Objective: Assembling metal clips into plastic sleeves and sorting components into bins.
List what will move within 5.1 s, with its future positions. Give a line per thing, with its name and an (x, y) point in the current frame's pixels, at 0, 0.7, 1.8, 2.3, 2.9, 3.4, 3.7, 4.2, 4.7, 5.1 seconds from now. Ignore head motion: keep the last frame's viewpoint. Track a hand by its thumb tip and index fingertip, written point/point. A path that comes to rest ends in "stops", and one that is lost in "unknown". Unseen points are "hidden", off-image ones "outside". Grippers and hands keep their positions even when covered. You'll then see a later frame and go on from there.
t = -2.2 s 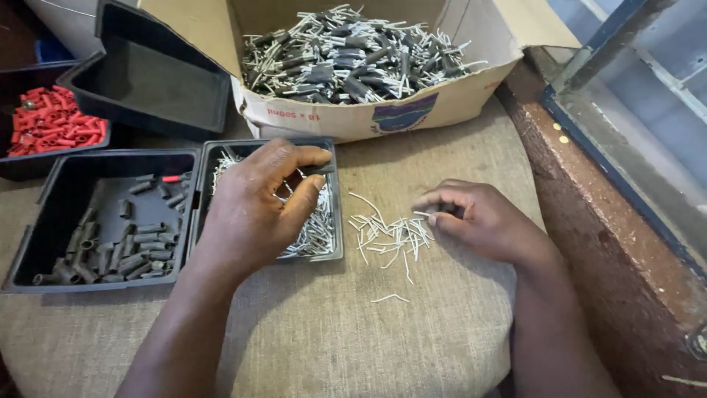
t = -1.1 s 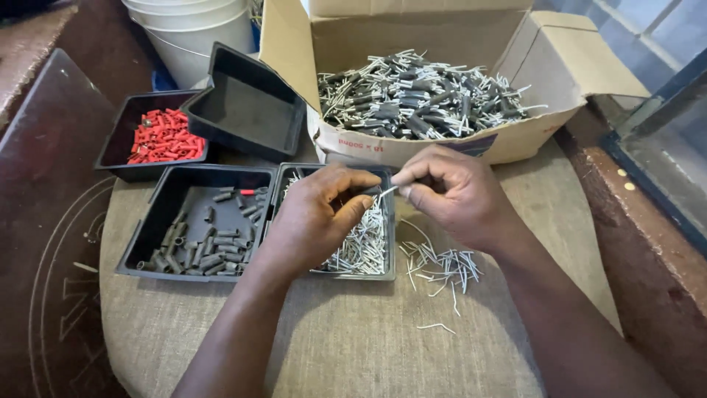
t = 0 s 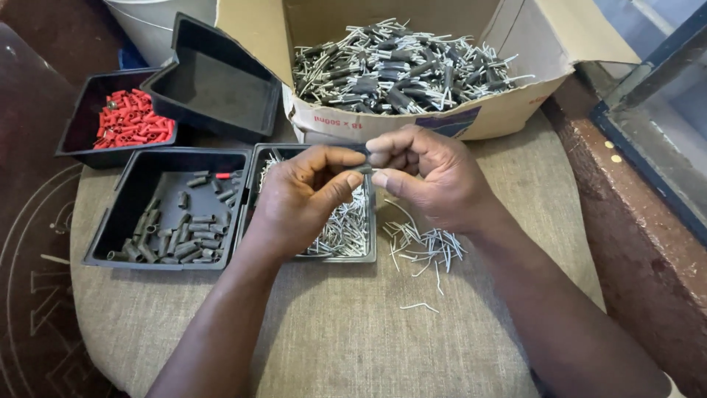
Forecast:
dark grey plastic sleeve: (358, 170) (357, 166) (350, 160) (350, 161) (354, 158) (357, 160) (354, 157) (355, 161) (362, 158) (362, 155)
long curved metal wire clip: (402, 209) (402, 209) (385, 162) (379, 158) (371, 169) (377, 170) (374, 168) (375, 171) (381, 166) hidden
short metal wire clip: hidden hidden hidden hidden hidden hidden hidden (399, 167) (380, 152) (379, 156)
left hand: (358, 175)/(366, 156) (351, 168)/(355, 153) (338, 159)/(349, 145) (340, 160)/(351, 146) (340, 157)/(350, 143) (344, 160)/(353, 146) (339, 156)/(347, 142) (342, 158)/(353, 145) (349, 158)/(355, 141) (350, 160)/(353, 139)
right hand: (374, 177)/(370, 154) (369, 182)/(370, 172) (402, 168)/(403, 164) (393, 167)/(395, 159) (388, 179)/(387, 165) (406, 161)/(403, 166) (414, 248)/(406, 235) (405, 168)/(398, 161) (390, 156)/(389, 148) (388, 156)/(387, 150)

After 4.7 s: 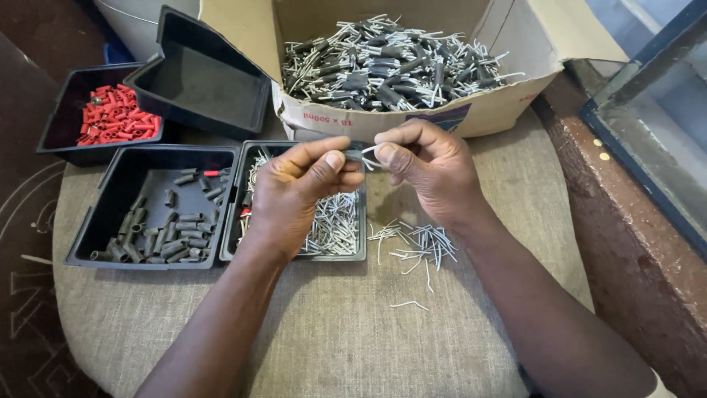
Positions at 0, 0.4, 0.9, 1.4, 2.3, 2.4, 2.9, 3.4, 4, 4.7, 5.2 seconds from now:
dark grey plastic sleeve: (352, 155) (352, 151) (357, 157) (365, 170) (354, 164) (354, 163) (356, 168) (361, 171) (366, 172) (353, 160) (356, 162)
long curved metal wire clip: (371, 163) hidden hidden hidden (378, 175) (378, 174) (377, 180) (381, 183) (379, 179) stops
short metal wire clip: (370, 148) (369, 152) (369, 158) (373, 172) (370, 177) (370, 176) (372, 180) hidden hidden hidden hidden
short metal wire clip: hidden hidden hidden hidden hidden (393, 221) (383, 171) (378, 174) (378, 177) (368, 170) (369, 174)
left hand: (338, 155)/(345, 138) (340, 156)/(343, 135) (347, 162)/(350, 141) (354, 173)/(361, 153) (341, 166)/(352, 148) (342, 164)/(352, 147) (345, 168)/(358, 149) (348, 170)/(362, 152) (352, 172)/(364, 155) (338, 161)/(347, 144) (340, 162)/(349, 145)
right hand: (381, 153)/(379, 144) (378, 152)/(378, 146) (378, 158)/(376, 154) (374, 178)/(377, 175) (403, 235)/(415, 235) (400, 224)/(411, 224) (395, 179)/(385, 170) (388, 179)/(379, 171) (383, 176)/(378, 163) (417, 193)/(415, 199) (437, 240)/(454, 241)

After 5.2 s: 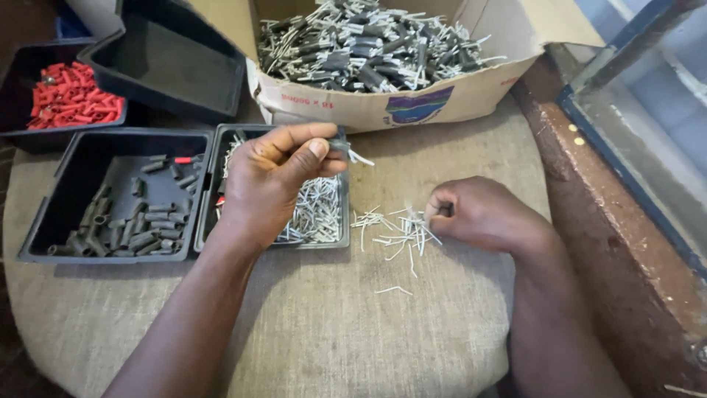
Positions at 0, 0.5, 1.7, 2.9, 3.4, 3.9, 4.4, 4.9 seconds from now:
dark grey plastic sleeve: (338, 145) (337, 147) (340, 148) (301, 80) hidden hidden hidden hidden
long curved metal wire clip: (361, 159) (361, 160) (363, 163) (326, 77) hidden hidden hidden hidden
short metal wire clip: (421, 212) (392, 173) (381, 132) (379, 150) (367, 166) (371, 160) (361, 176) (367, 162)
left hand: (322, 144)/(331, 127) (322, 143)/(333, 127) (326, 148)/(337, 128) (290, 87)/(288, 69) (302, 57)/(314, 57) (189, 188)/(208, 171) (264, 293)/(282, 270) (380, 277)/(361, 290)
right hand: (421, 224)/(438, 225) (404, 165)/(396, 159) (394, 132)/(392, 120) (386, 138)/(373, 130) (368, 148)/(357, 145) (375, 143)/(365, 140) (362, 162)/(351, 158) (372, 149)/(360, 147)

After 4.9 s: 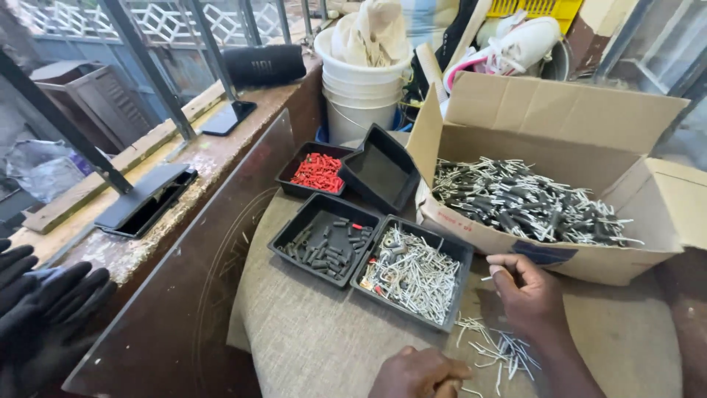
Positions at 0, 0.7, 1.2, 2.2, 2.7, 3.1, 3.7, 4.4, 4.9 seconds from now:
short metal wire clip: (487, 277) (515, 322) (516, 333) hidden hidden hidden hidden hidden hidden
dark grey plastic sleeve: hidden hidden hidden (395, 322) (407, 316) (413, 209) (416, 227) stops
handful of metal wire clips: hidden hidden hidden hidden hidden hidden (437, 265) (479, 255) (498, 313)
left hand: (468, 372)/(450, 370) (366, 282)/(373, 270) (301, 231)/(299, 235) (403, 336)/(405, 311) (411, 325)/(420, 313) (417, 211)/(420, 200) (416, 230)/(421, 220) stops
right hand: (495, 269)/(486, 264) (530, 320)/(526, 311) (529, 328)/(525, 318) (503, 329)/(499, 319) (491, 310)/(484, 299) (420, 309)/(432, 271) (434, 277)/(432, 264) (478, 268)/(470, 247) (509, 332)/(507, 296)

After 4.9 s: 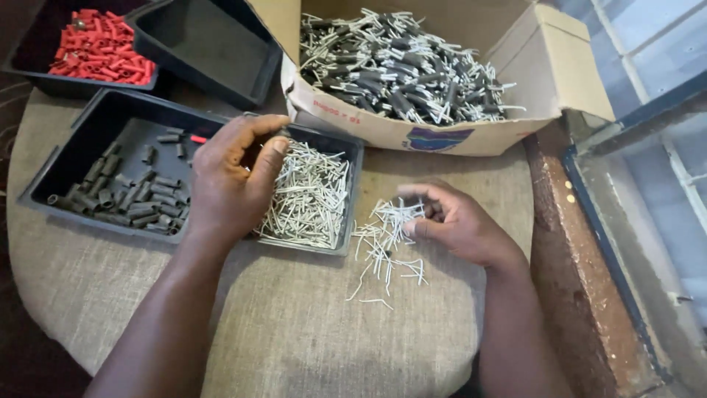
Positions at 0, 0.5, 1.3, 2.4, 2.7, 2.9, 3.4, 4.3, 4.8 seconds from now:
dark grey plastic sleeve: (281, 133) (286, 135) (289, 140) (288, 139) (288, 140) (289, 140) (291, 142) (355, 148) (367, 166)
handful of metal wire clips: (398, 218) (387, 227) stops
left hand: (280, 138)/(287, 122) (285, 139)/(292, 122) (282, 141)/(297, 123) (284, 142)/(297, 125) (285, 142)/(298, 124) (284, 141)/(297, 123) (287, 146)/(298, 125) (349, 156)/(360, 142) (362, 169)/(374, 153)
right hand: (409, 234)/(403, 194) (404, 250)/(399, 237) (388, 217)/(388, 208) (409, 214)/(401, 206) (404, 218)/(402, 213) (406, 219)/(408, 212) (408, 215)/(402, 203) (406, 208)/(406, 202) (406, 210)/(400, 200)

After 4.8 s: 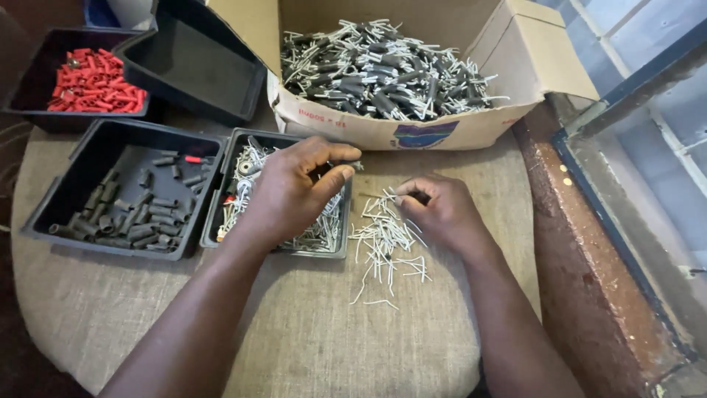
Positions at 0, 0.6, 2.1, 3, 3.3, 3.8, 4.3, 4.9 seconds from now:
dark grey plastic sleeve: (355, 166) (354, 168) (340, 160) (352, 172) (350, 168) (349, 168) (345, 161) (347, 159)
small bunch of metal wire clips: hidden hidden (401, 216) (371, 175) (364, 170) (359, 170) (359, 165) (356, 161)
left hand: (350, 169)/(361, 152) (350, 171)/(361, 156) (332, 165)/(349, 148) (343, 171)/(357, 157) (342, 168)/(355, 158) (340, 166)/(353, 155) (336, 161)/(349, 150) (336, 162)/(348, 148)
right hand: (401, 208)/(395, 199) (393, 211)/(392, 205) (403, 221)/(426, 221) (381, 180)/(391, 184) (372, 176)/(379, 180) (366, 176)/(359, 173) (367, 174)/(354, 160) (360, 165)/(352, 155)

